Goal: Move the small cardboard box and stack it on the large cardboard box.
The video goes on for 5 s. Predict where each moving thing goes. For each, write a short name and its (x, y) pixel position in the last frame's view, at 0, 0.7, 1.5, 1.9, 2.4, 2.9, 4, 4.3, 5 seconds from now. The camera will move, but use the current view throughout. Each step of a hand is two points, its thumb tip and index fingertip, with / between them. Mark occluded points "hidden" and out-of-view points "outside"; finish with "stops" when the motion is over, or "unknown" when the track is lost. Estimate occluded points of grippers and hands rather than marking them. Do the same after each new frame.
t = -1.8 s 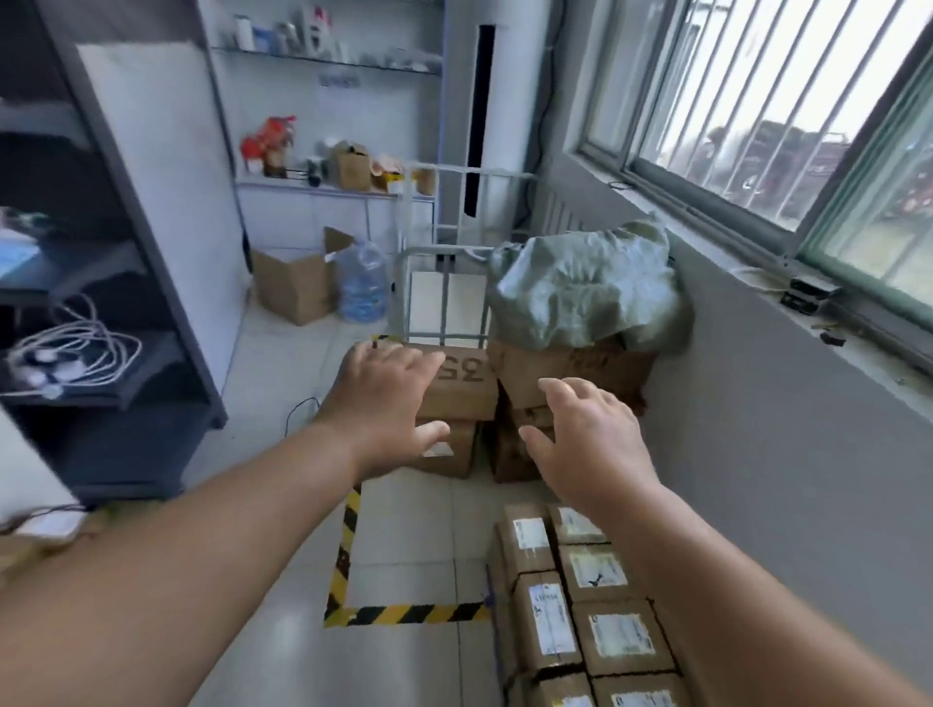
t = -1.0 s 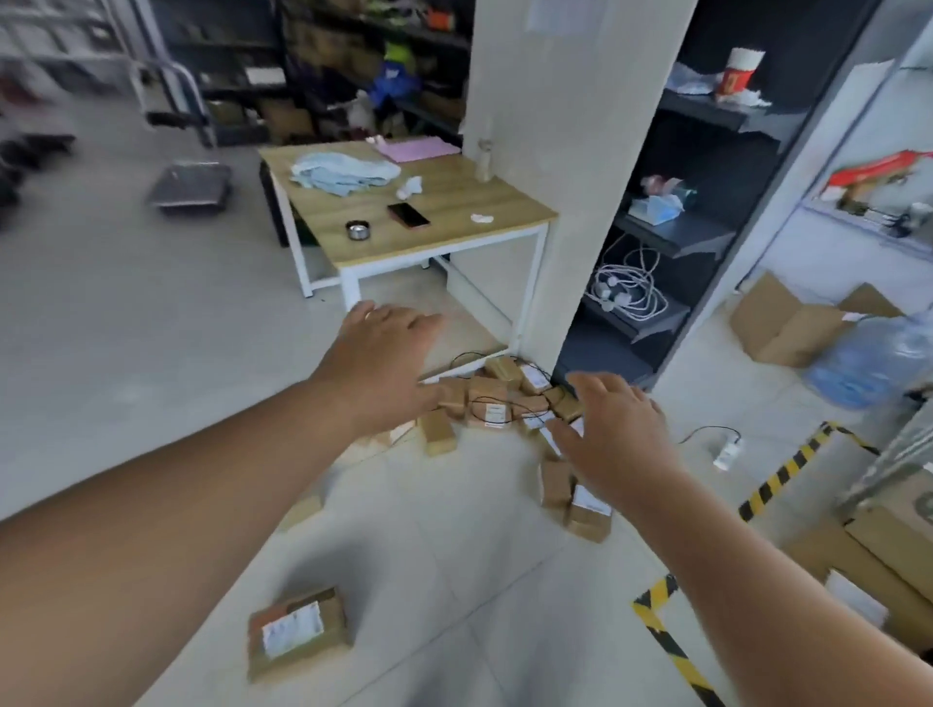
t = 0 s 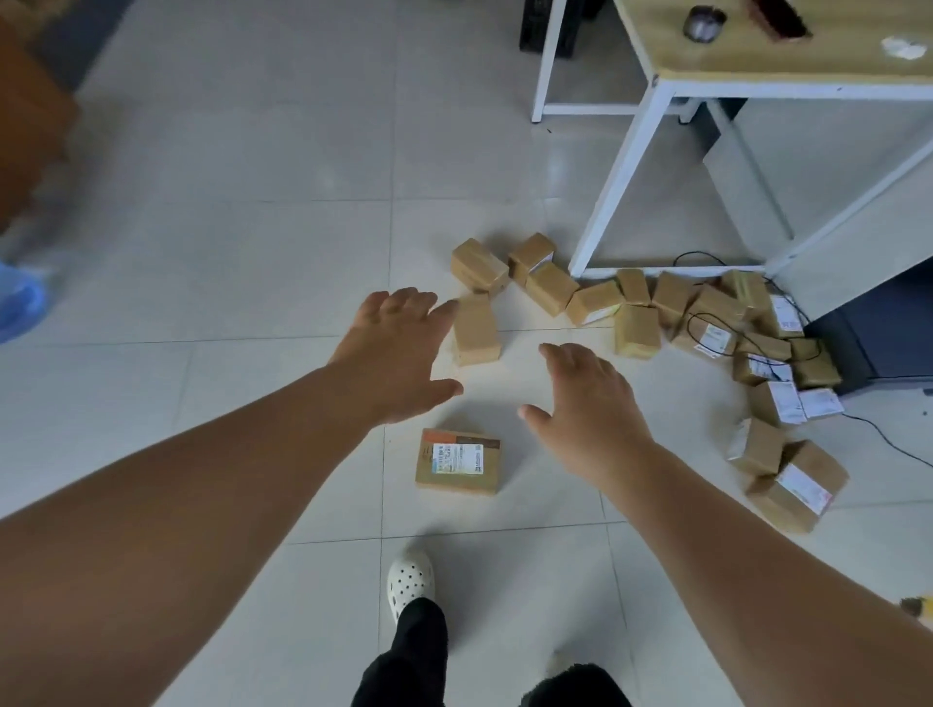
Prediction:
flat cardboard box with dark and red stripes: (458, 461) (458, 461) (430, 394) (430, 391) (430, 390) (450, 343) outside outside outside
tan cardboard box with yellow-cornered label: (475, 329) (475, 329) (475, 329) (470, 329) (480, 330) (536, 321) outside outside hidden
left hand: (468, 380)/(457, 294) (450, 478)/(460, 415) (449, 421)/(431, 373) (446, 417)/(431, 371) (444, 417)/(430, 370) (477, 369)/(444, 317) outside outside outside
right hand: (519, 399)/(544, 341) (474, 432)/(480, 397) (468, 376)/(484, 356) (454, 348)/(488, 326) (464, 357)/(498, 330) (514, 347)/(561, 323) outside outside unknown

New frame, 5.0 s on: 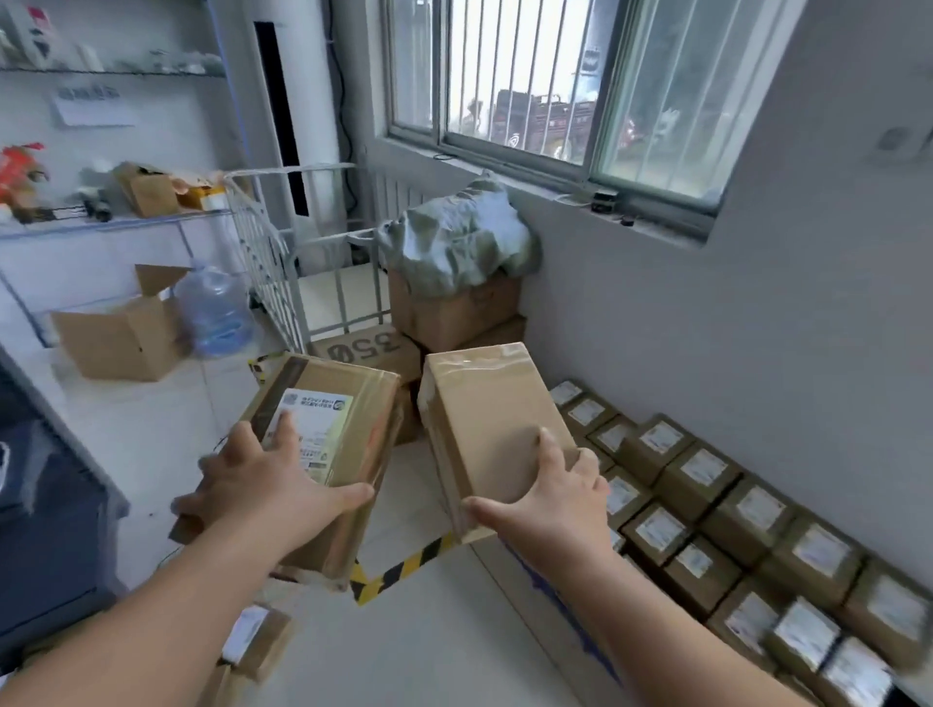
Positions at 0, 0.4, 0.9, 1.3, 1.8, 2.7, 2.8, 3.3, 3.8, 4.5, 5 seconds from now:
flat cardboard box with dark and red stripes: (309, 459) (478, 358) (536, 323) (581, 350) (614, 390) (619, 367) stops
tan cardboard box with yellow-cornered label: (493, 434) (612, 379) (641, 362) (670, 379) (681, 413) (645, 370) (643, 361) (609, 325) (583, 363) (588, 378) (585, 324)
left hand: (377, 485)/(282, 406) (521, 385)/(467, 324) (561, 342)/(538, 303) (601, 366)/(583, 333) (630, 409)/(615, 377) (618, 358)/(618, 385) (618, 353)/(623, 376) (599, 319)/(599, 332) (575, 367)/(568, 368) (571, 382)/(574, 375) (556, 320)/(557, 301)
right hand: (465, 495)/(545, 421) (581, 414)/(652, 391) (608, 373)/(677, 387) (636, 382)/(696, 401) (645, 411)/(701, 431) (648, 360)/(651, 392) (659, 360)/(638, 373) (627, 352)/(617, 361) (598, 388)/(615, 386) (595, 400)/(608, 396) (581, 328)/(592, 319)

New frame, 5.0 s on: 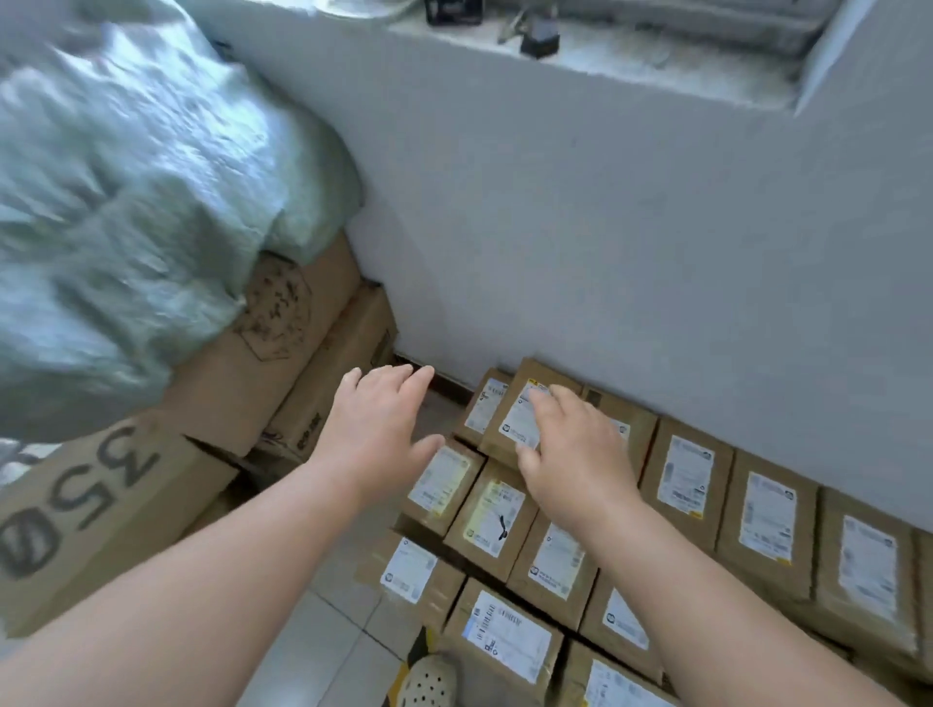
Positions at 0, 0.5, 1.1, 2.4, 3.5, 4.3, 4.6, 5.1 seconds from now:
left hand: (447, 426)/(430, 352) outside unknown
right hand: (520, 433)/(533, 378) outside unknown

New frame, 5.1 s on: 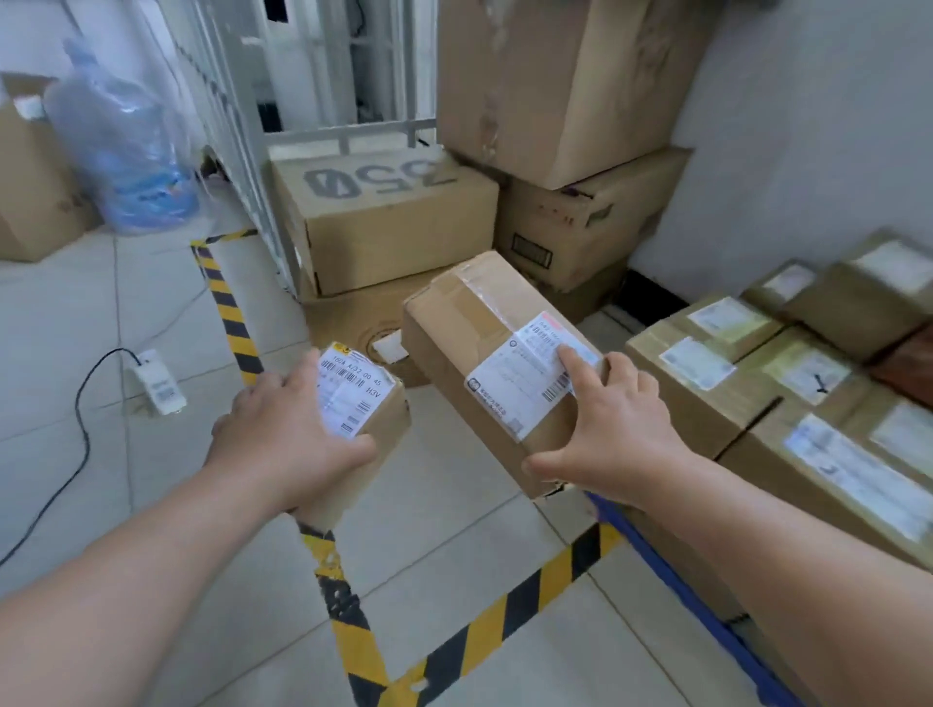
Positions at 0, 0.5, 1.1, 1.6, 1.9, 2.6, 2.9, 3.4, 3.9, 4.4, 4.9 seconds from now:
small narrow cardboard box with white label: (350, 426) (692, 251) (768, 214) (785, 211) (806, 243) (815, 243) (822, 239) (822, 239) hidden hidden hidden
long taped cardboard box with red-cornered label: (503, 364) (829, 342) (809, 344) (819, 357) (819, 357) (819, 357) (819, 357) (819, 357) hidden hidden hidden
left hand: (369, 436)/(317, 348) (699, 247)/(631, 170) (797, 212)/(744, 174) (827, 198)/(769, 179) (854, 216)/(788, 209) (819, 209)/(785, 211) (839, 231)/(840, 188) outside unknown
right hand: (517, 459)/(562, 336) (908, 424)/(932, 312) (877, 381)/(897, 300) (826, 245)/(860, 221) (835, 255)/(866, 235) (846, 268)/(870, 250) (888, 271)/(912, 251) outside unknown

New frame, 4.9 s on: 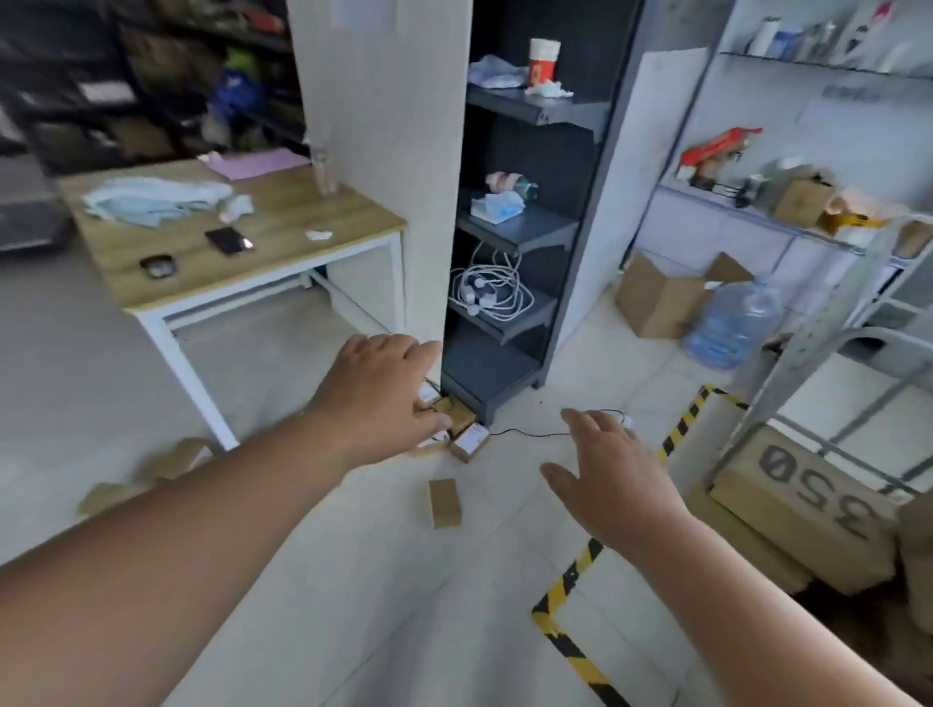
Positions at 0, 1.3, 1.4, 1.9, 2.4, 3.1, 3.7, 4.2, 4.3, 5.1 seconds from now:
cardboard box marked 2613: (105, 500) (105, 500) (105, 500) (105, 500) (105, 500) (88, 494) outside outside outside outside
small cardboard box with scribbled label: (181, 459) (181, 459) (181, 459) (181, 459) (181, 459) (163, 456) (19, 342) outside outside outside
left hand: (458, 409)/(446, 341) outside outside outside (70, 483)/(83, 443) (72, 516)/(90, 478) outside outside outside outside
right hand: (542, 451)/(563, 397) outside outside (14, 391)/(41, 387) (122, 449)/(151, 441) (140, 469)/(177, 450) outside/(39, 334) outside outside outside

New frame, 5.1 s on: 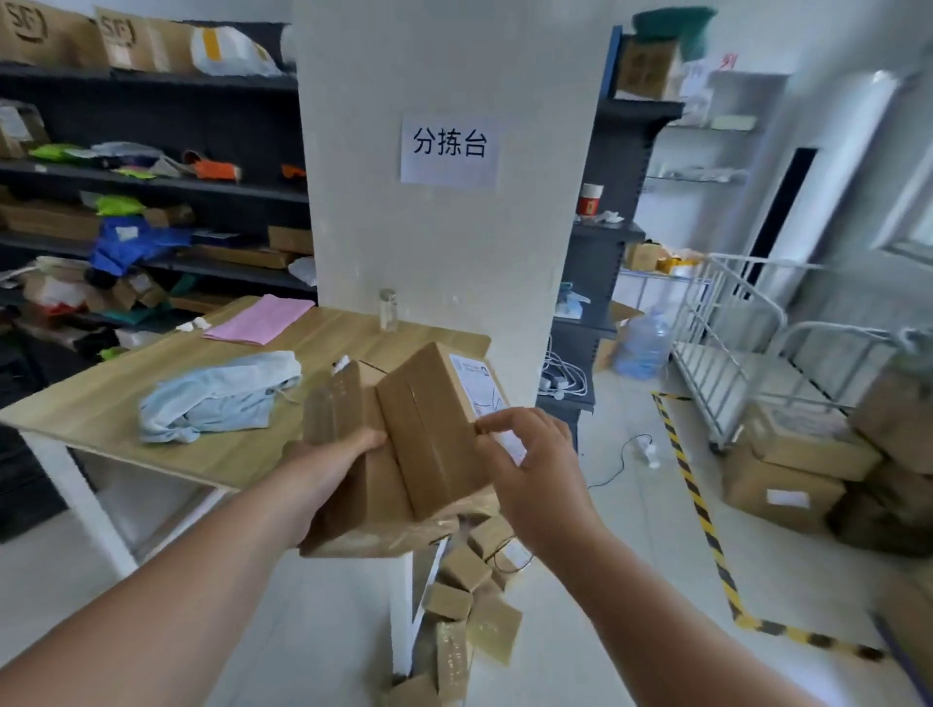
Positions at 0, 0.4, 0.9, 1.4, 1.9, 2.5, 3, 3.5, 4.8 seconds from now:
cardboard box marked 2613: (364, 464) (575, 470) (930, 513) outside outside outside outside outside outside
small cardboard box with scribbled label: (449, 427) (692, 469) outside outside outside outside outside outside outside
left hand: (392, 423)/(349, 453) (608, 437)/(562, 468) (929, 470)/(896, 505) outside outside outside outside outside outside
right hand: (479, 436)/(467, 427) (708, 487)/(739, 450) outside outside outside outside outside outside outside

